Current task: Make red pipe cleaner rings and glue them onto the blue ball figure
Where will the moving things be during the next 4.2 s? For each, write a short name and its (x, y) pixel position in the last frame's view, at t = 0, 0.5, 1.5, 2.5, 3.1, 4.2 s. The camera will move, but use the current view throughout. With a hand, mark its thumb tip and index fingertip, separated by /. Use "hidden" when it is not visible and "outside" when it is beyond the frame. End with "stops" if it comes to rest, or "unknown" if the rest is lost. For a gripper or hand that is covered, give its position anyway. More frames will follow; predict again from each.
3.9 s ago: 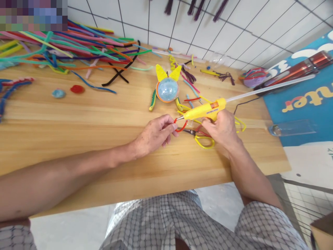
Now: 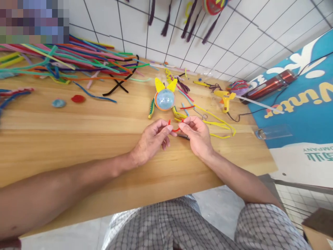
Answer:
right hand: (178, 124)/(184, 123) (175, 124)/(178, 122) (174, 127)/(174, 126) (176, 129)/(176, 129) (178, 131)/(176, 133) (178, 131)/(178, 129)

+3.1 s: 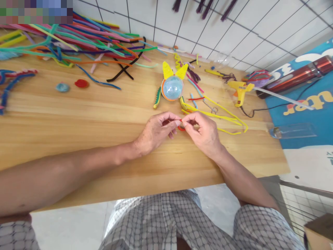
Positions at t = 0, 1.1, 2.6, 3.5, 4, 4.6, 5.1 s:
left hand: (184, 123)/(180, 124) (182, 123)/(178, 127) (183, 123)/(176, 127) (185, 127)/(178, 131) (185, 122)/(176, 126) stops
right hand: (185, 123)/(182, 125) (185, 124)/(186, 121) (187, 124)/(186, 124) (187, 125)/(182, 127) (191, 121)/(192, 118) (188, 121)/(188, 113) (183, 126)/(187, 107)

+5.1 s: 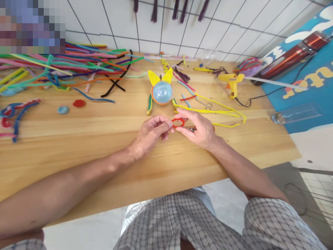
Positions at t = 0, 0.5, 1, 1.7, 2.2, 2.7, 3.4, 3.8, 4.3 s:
right hand: (177, 127)/(175, 109) (177, 127)/(172, 111) (174, 132)/(170, 124) (179, 128)/(177, 114) (178, 125)/(175, 117) (179, 125)/(174, 119) stops

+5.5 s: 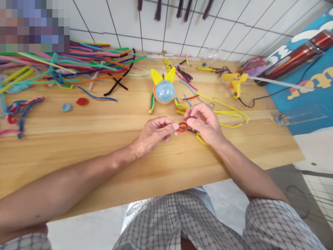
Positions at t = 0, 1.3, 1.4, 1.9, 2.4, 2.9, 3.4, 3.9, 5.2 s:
right hand: (184, 121)/(190, 117) (196, 122)/(203, 119) (196, 122)/(203, 119) (196, 120)/(203, 118) (196, 122)/(204, 121) (197, 122)/(203, 120) (184, 121)/(185, 118) (184, 124)/(185, 120) (180, 122)/(185, 117)

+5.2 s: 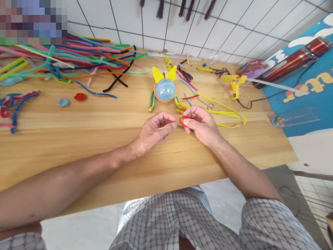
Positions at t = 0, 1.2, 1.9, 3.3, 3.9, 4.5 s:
red pipe cleaner ring: (185, 122) (174, 142) stops
left hand: (180, 125)/(174, 123) (190, 128)/(181, 129) (187, 131)/(177, 130) (180, 132)/(176, 132) (173, 133)/(173, 137) (170, 124)/(164, 132)
right hand: (181, 120)/(185, 116) (186, 123)/(187, 126) (181, 129)/(180, 132) (182, 129)/(179, 129) (178, 131)/(176, 135) (182, 126)/(182, 127)

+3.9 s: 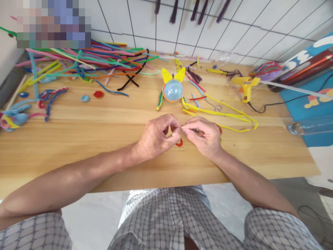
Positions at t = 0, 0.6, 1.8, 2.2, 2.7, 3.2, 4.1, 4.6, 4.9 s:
red pipe cleaner ring: (171, 124) hidden (176, 123) (181, 122) (183, 128) (183, 130) (181, 121) stops
left hand: (177, 131)/(177, 134) (175, 121)/(169, 129) (173, 118)/(172, 122) (180, 113)/(174, 124) (185, 127)/(176, 129) (189, 135)/(180, 134) (180, 122)/(170, 128) (183, 122)/(171, 126) (185, 122)/(172, 127)
right hand: (182, 129)/(180, 132) (186, 124)/(187, 126) (180, 123)/(179, 119) (182, 121)/(185, 127) (183, 125)/(185, 131) (184, 127)/(182, 130) (182, 126)/(178, 118) (182, 124)/(178, 117) (186, 121)/(186, 126)

